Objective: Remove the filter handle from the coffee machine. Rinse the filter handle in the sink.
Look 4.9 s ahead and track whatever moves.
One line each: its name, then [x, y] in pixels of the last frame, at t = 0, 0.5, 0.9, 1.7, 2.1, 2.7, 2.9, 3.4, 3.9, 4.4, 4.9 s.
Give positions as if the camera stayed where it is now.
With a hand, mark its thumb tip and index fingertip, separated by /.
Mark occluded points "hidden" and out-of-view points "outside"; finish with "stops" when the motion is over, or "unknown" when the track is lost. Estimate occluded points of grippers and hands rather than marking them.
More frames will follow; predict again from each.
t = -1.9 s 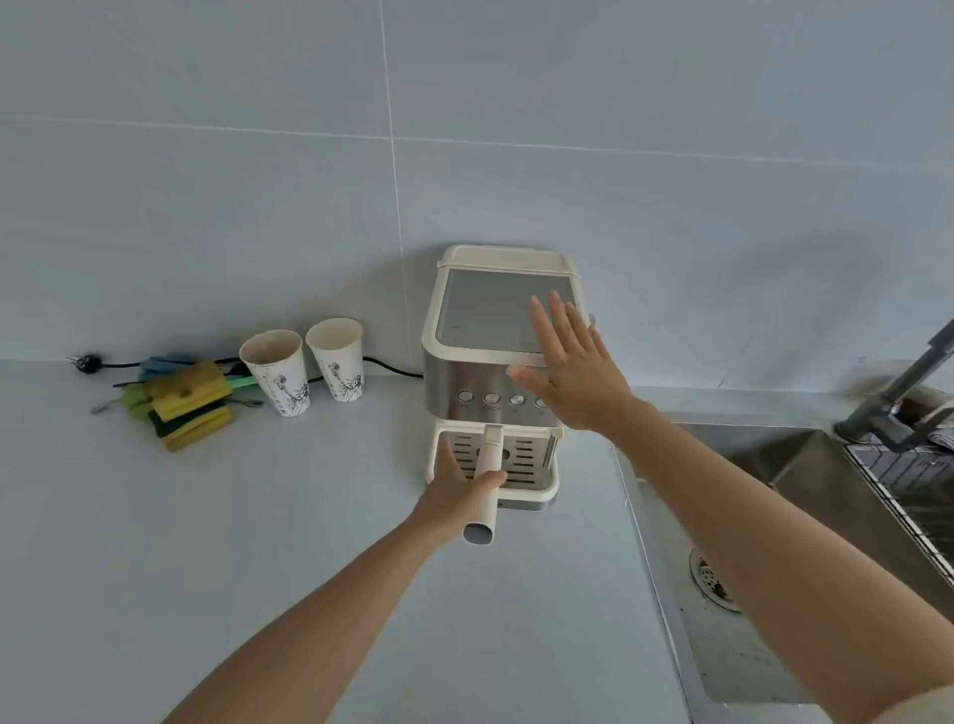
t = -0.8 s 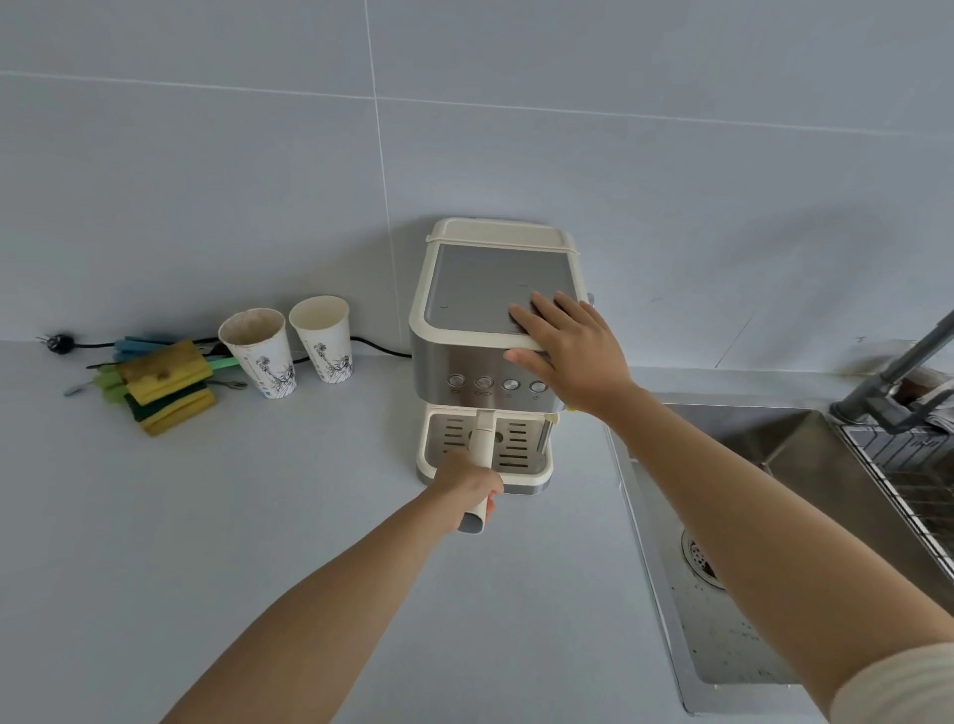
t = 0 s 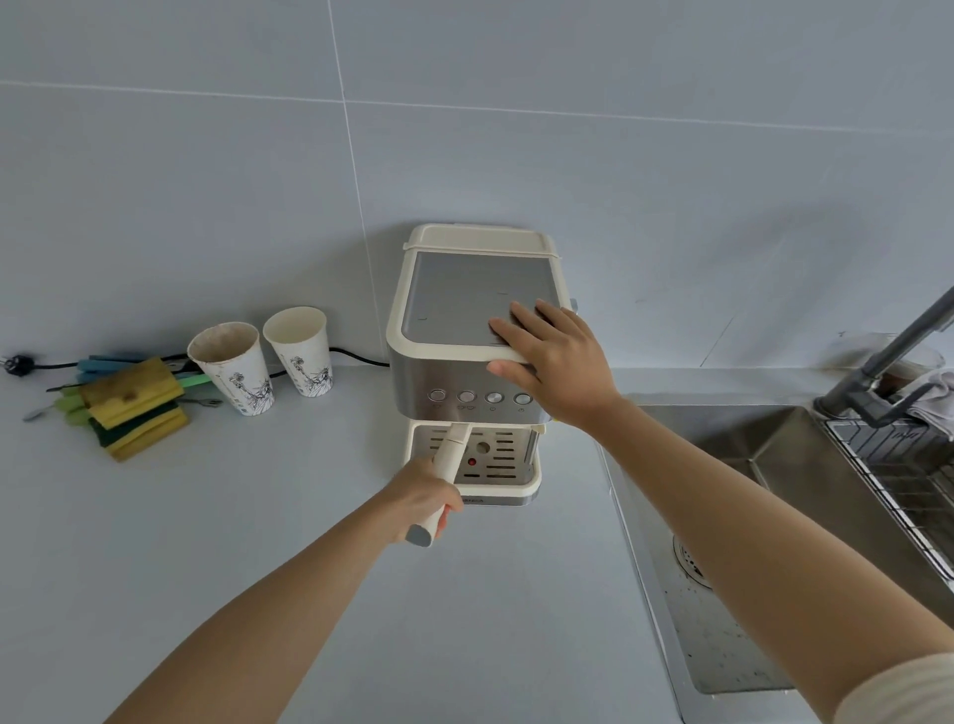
white-handled metal portafilter: [450, 452] [408, 436] [411, 438] [385, 420] [392, 431] [389, 517] [385, 544] [489, 560] [769, 552] [807, 483] [830, 464]
left hand: [452, 507]/[448, 487] [392, 481]/[398, 460] [398, 483]/[401, 463] [370, 457]/[375, 435] [364, 468]/[375, 448] [368, 572]/[364, 547] [367, 596]/[362, 576] [474, 610]/[473, 589] [768, 612]/[762, 595] [809, 532]/[802, 518] [833, 510]/[831, 497]
right hand: [491, 346]/[504, 321] [492, 346]/[501, 322] [490, 348]/[498, 326] [492, 360]/[498, 329] [485, 355]/[499, 335] [488, 358]/[497, 323] [487, 361]/[498, 323] [607, 412]/[646, 355] [895, 504]/[916, 457] outside [920, 372]/[880, 391]

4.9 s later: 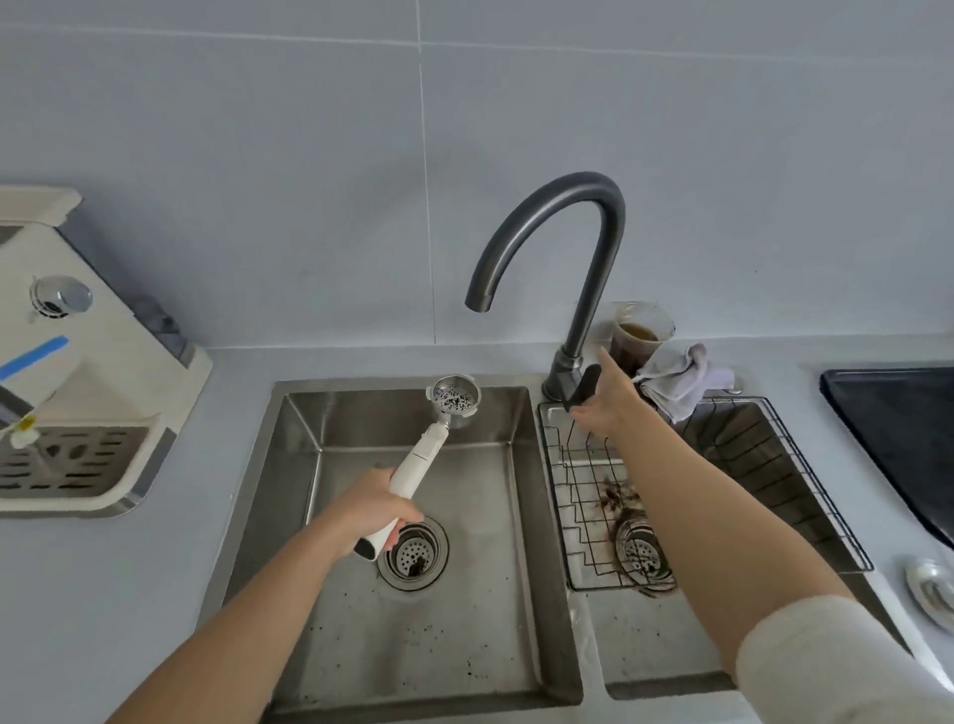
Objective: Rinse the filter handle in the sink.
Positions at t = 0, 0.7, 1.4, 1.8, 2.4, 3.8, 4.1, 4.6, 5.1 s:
white-handled metal portafilter: [414, 467] [441, 458] [423, 473] [423, 476] [431, 472] [445, 470] [447, 456] [420, 437] [396, 403]
left hand: [416, 520]/[407, 507] [444, 507]/[434, 496] [425, 522]/[417, 508] [422, 525]/[417, 510] [429, 523]/[424, 506] [447, 516]/[437, 502] [447, 501]/[440, 486] [403, 476]/[405, 459] [360, 420]/[363, 407]
right hand: [594, 350]/[570, 371] [566, 370]/[579, 366] [574, 381]/[568, 374] [576, 381]/[570, 376] [523, 392]/[524, 403] [505, 379]/[497, 399] [512, 373]/[501, 384] [493, 373]/[480, 376] [487, 364]/[471, 352]

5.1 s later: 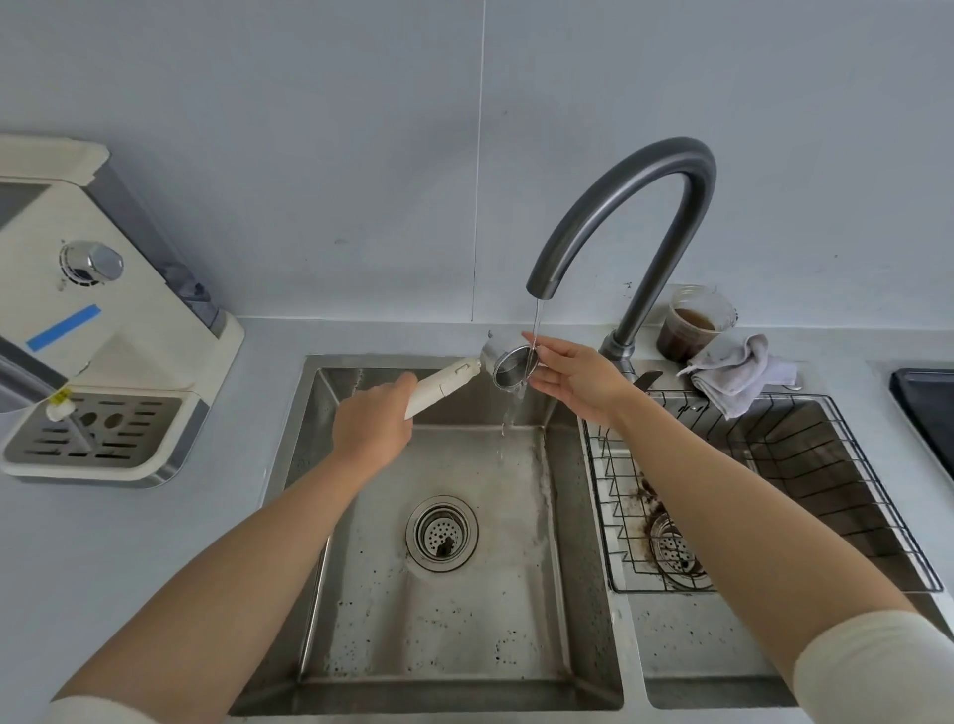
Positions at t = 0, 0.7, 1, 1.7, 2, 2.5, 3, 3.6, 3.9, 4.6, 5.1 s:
white-handled metal portafilter: [435, 387] [439, 411] [461, 434] [450, 448] [438, 447] [439, 442] [459, 438] [489, 446] [481, 416] [448, 439] [456, 431]
left hand: [398, 404]/[401, 389] [417, 445]/[419, 428] [453, 485]/[449, 468] [441, 493]/[440, 477] [430, 491]/[430, 467] [428, 491]/[432, 461] [447, 487]/[457, 459] [485, 494]/[480, 481] [470, 458]/[466, 441] [439, 486]/[454, 457] [455, 459]/[466, 455]
right hand: [535, 351]/[517, 336] [530, 356]/[515, 359] [536, 348]/[532, 369] [518, 367]/[511, 377] [512, 365]/[507, 375] [513, 363]/[506, 374] [536, 356]/[526, 369] [560, 358]/[560, 376] [561, 345]/[549, 354] [518, 355]/[520, 369] [515, 352]/[519, 373]

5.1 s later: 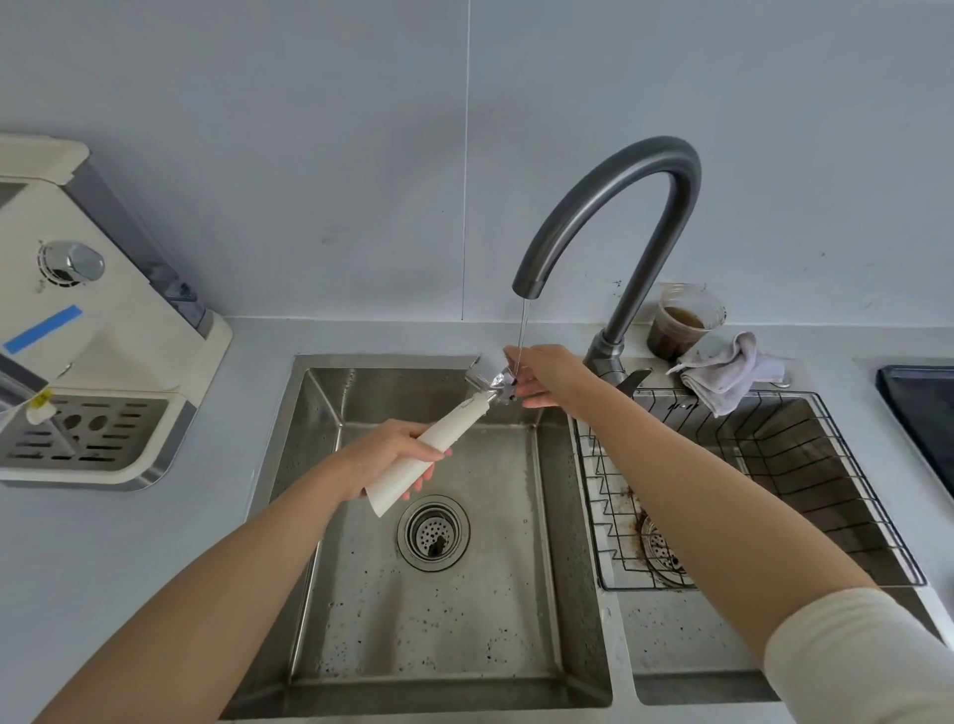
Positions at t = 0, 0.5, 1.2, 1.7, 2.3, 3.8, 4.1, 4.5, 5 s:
white-handled metal portafilter: [444, 431] [458, 435] [516, 375] [542, 352] [501, 376] [473, 435] [466, 424] [453, 416] [455, 415]
left hand: [443, 459]/[454, 455] [453, 450]/[478, 462] [510, 417]/[516, 410] [541, 395]/[542, 392] [498, 412]/[499, 393] [474, 468]/[471, 448] [454, 459]/[447, 449] [436, 455]/[433, 445] [436, 455]/[431, 450]
right hand: [504, 351]/[508, 372] [502, 350]/[511, 366] [562, 281]/[587, 296] [582, 259]/[597, 262] [567, 324]/[561, 277] [536, 354]/[516, 363] [527, 344]/[505, 351] [584, 361]/[576, 377] [666, 338]/[638, 377]

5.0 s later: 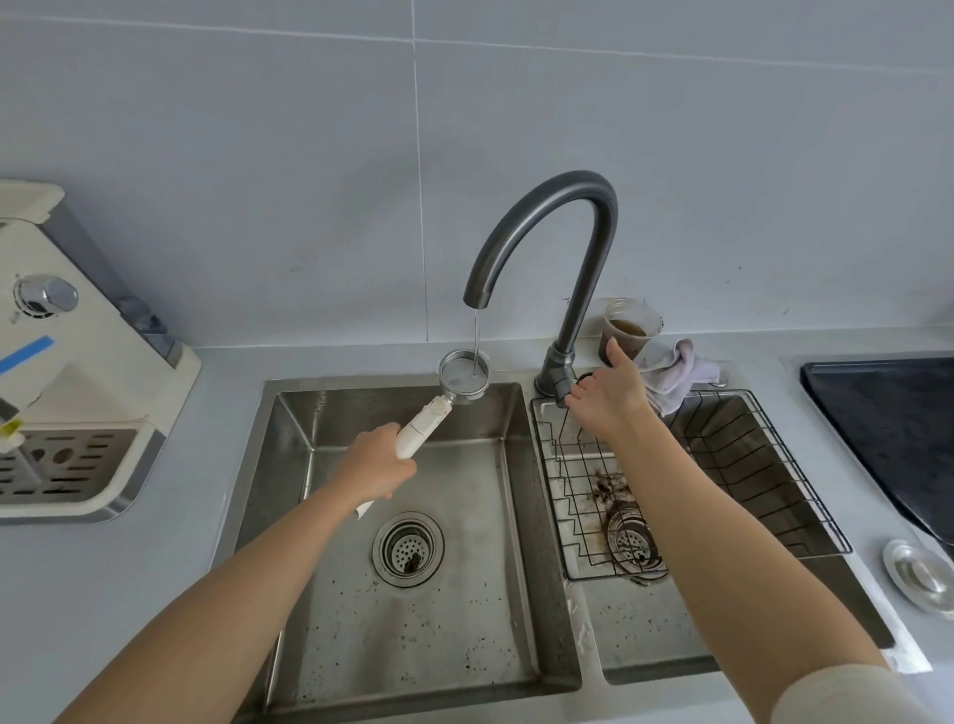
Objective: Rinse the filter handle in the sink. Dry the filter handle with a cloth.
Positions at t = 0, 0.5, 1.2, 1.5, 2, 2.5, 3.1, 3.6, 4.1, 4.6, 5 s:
white-handled metal portafilter: [422, 424] [416, 424] [394, 426] [385, 415] [375, 408] [391, 420] [445, 462] [454, 452] [438, 444] [434, 449] [443, 465]
pale lilac cloth: [675, 375] [675, 375] [675, 375] [675, 375] [675, 375] [675, 375] [675, 375] [675, 375] [660, 370] [667, 380] [641, 404]
left hand: [405, 463]/[400, 458] [400, 461]/[394, 453] [364, 444]/[360, 426] [362, 428]/[351, 412] [308, 441]/[328, 425] [329, 448]/[341, 431] [438, 505]/[435, 473] [445, 493]/[440, 482] [435, 482]/[427, 474] [436, 485]/[429, 477] [435, 508]/[428, 499]
right hand: [605, 342]/[587, 381] [587, 321]/[571, 353] [463, 367]/[458, 393] [465, 382]/[459, 385] [462, 418]/[452, 380] [476, 426]/[464, 394] [518, 395]/[514, 431] [666, 369]/[666, 377] [654, 352]/[691, 368] [675, 356]/[696, 377] [656, 398]/[668, 393]

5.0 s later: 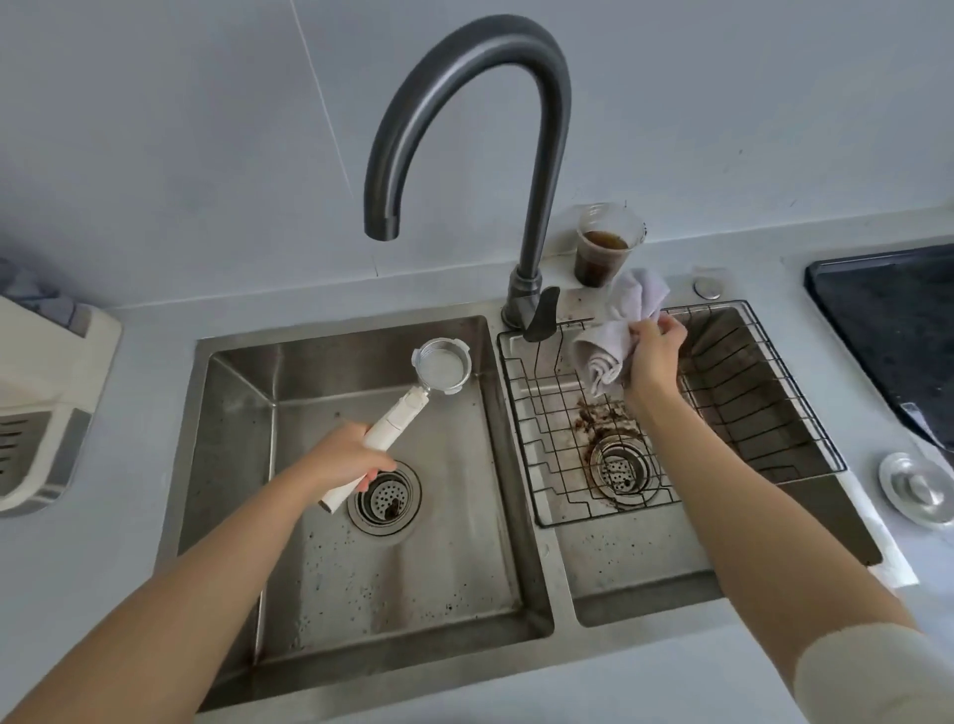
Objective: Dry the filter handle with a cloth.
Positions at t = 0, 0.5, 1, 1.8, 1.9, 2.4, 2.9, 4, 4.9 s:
white-handled metal portafilter: [395, 421] [372, 440] [383, 450] [380, 453] [372, 446] [347, 418] [358, 415] [324, 405] [321, 388]
pale lilac cloth: [617, 331] [487, 372] [424, 345] [468, 383] [471, 390] [461, 394] [448, 387] [433, 363] [418, 359]
left hand: [390, 468]/[379, 461] [395, 474]/[391, 458] [406, 486]/[396, 479] [370, 503]/[376, 482] [350, 489]/[364, 473] [294, 419]/[320, 403] [298, 411]/[322, 398] [275, 426]/[292, 397] [327, 429]/[306, 415]
right hand: [634, 324]/[648, 317] [494, 370]/[495, 336] [400, 370]/[422, 323] [444, 332]/[430, 350] [444, 335]/[432, 358] [406, 360]/[408, 380] [407, 382]/[420, 384] [401, 381]/[391, 381] [425, 303]/[411, 328]

